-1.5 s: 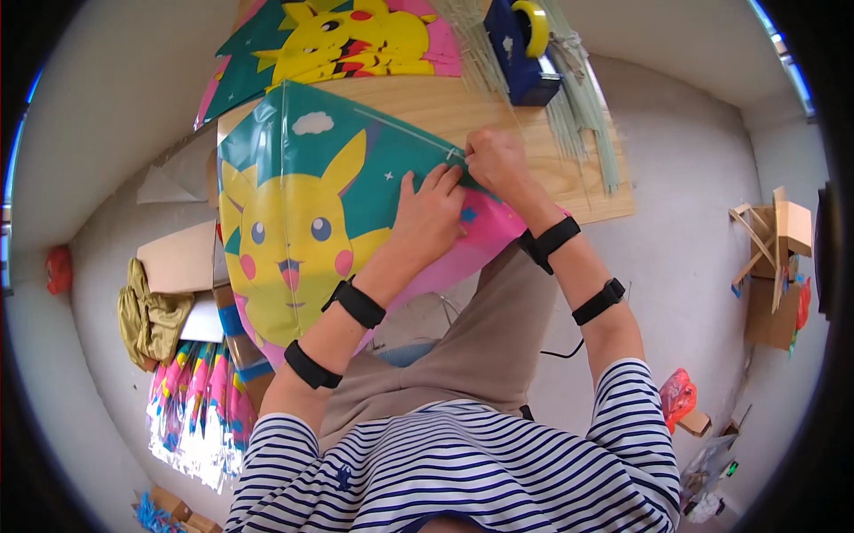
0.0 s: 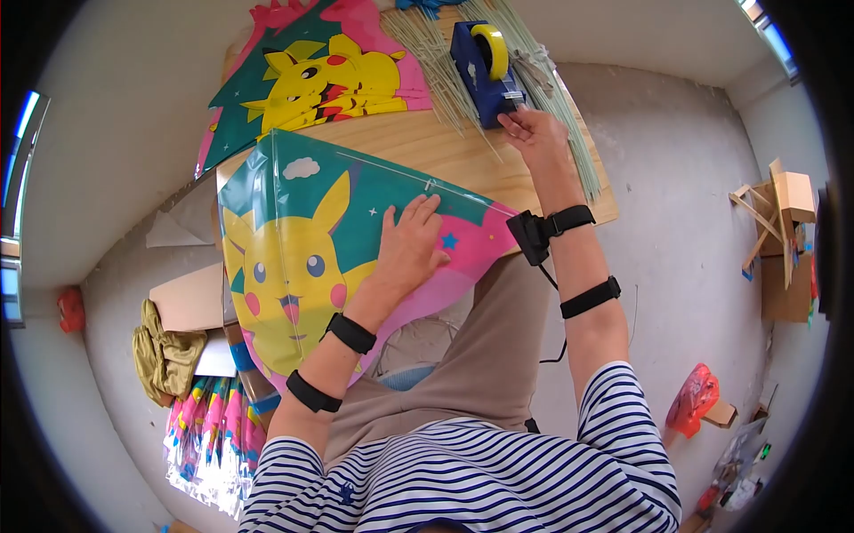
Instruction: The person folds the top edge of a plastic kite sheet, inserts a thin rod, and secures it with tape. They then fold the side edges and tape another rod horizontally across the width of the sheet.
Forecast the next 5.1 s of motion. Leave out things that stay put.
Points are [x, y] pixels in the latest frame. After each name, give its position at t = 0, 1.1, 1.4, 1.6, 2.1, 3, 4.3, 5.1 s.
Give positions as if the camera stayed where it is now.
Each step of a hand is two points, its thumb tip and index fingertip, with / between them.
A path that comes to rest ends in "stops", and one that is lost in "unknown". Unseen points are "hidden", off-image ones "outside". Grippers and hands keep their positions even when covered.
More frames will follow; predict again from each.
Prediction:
piece of clear tape: [511, 107] [515, 108] [516, 109] [517, 111] [440, 161] [424, 177] stops
right hand: [520, 104]/[518, 109] [520, 114]/[520, 113] [517, 117]/[516, 118] [518, 116]/[525, 116] [444, 164]/[447, 157] [425, 167]/[423, 170] [431, 173]/[429, 171] [429, 176]/[425, 177]

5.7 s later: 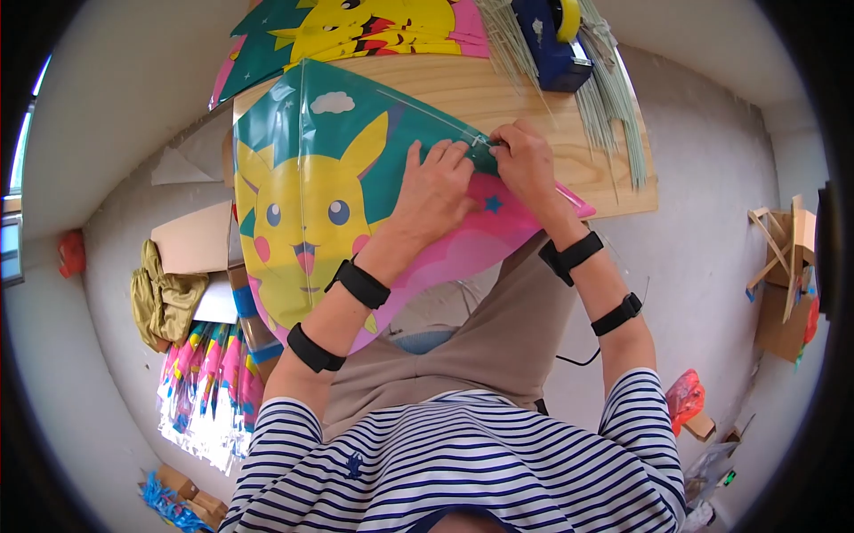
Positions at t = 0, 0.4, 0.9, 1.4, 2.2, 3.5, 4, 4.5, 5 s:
Pikachu plastic kite sheet: [306, 217] [307, 218] [309, 219] [310, 219] [302, 223] [307, 135] [312, 114] [315, 101] [317, 92]
left hand: [474, 206]/[465, 167] [480, 202]/[472, 155] [480, 206]/[473, 157] [481, 192]/[468, 145] [418, 239]/[411, 190] [326, 254]/[316, 192] unknown
right hand: [498, 146]/[497, 141] [499, 150]/[502, 142] [498, 149]/[502, 142] [498, 149]/[501, 143] [512, 144]/[515, 132] unknown

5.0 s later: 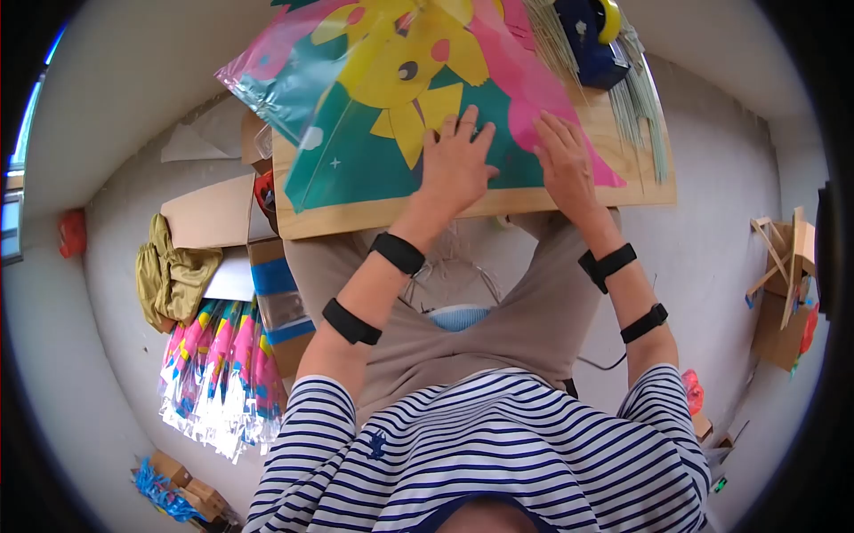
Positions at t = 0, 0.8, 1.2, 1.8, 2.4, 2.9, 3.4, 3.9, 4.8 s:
Pikachu plastic kite sheet: [380, 60] [379, 61] [380, 58] [380, 59] [384, 66] [401, 77] [403, 70] [412, 70] [413, 71]
thin pale rod: hidden hidden hidden hidden [561, 92] [498, 167] [494, 183] [500, 179] [505, 185]
left hand: [489, 170]/[490, 127] [422, 191]/[417, 142] [416, 189]/[413, 140] [415, 189]/[412, 140] [416, 185]/[412, 142] [496, 178]/[504, 162] [523, 182]/[526, 175] [525, 179]/[527, 175] [532, 185]/[535, 183]
right hand: [540, 145]/[536, 119] [560, 57]/[563, 53] [547, 52]/[551, 49] [549, 50]/[555, 49] [583, 111]/[583, 108] [565, 175]/[561, 172] [608, 180]/[607, 176] [607, 192]/[609, 184] [589, 182]/[588, 179]

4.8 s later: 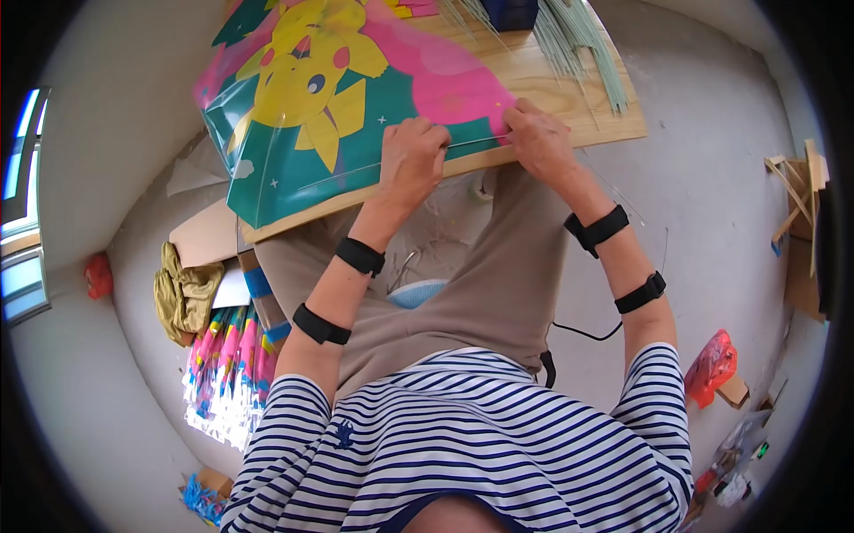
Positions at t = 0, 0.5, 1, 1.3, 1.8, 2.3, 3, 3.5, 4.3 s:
thin pale rod: [414, 153] [398, 148] [411, 145] [427, 154] [427, 153] [438, 151] stops
left hand: [442, 147]/[444, 144] [430, 143]/[431, 129] [427, 146]/[425, 140] [422, 158]/[421, 150] [414, 157]/[413, 154] [425, 155]/[426, 151] [425, 156]/[425, 152] [413, 143]/[410, 136] [428, 139]/[429, 132]
right hand: [513, 129]/[512, 126] [507, 127]/[503, 126] [527, 122]/[522, 119] [533, 129]/[534, 124] [569, 133]/[570, 128] [568, 136]/[570, 130] [496, 183]/[500, 141] [493, 188]/[497, 141] [497, 192]/[497, 139]

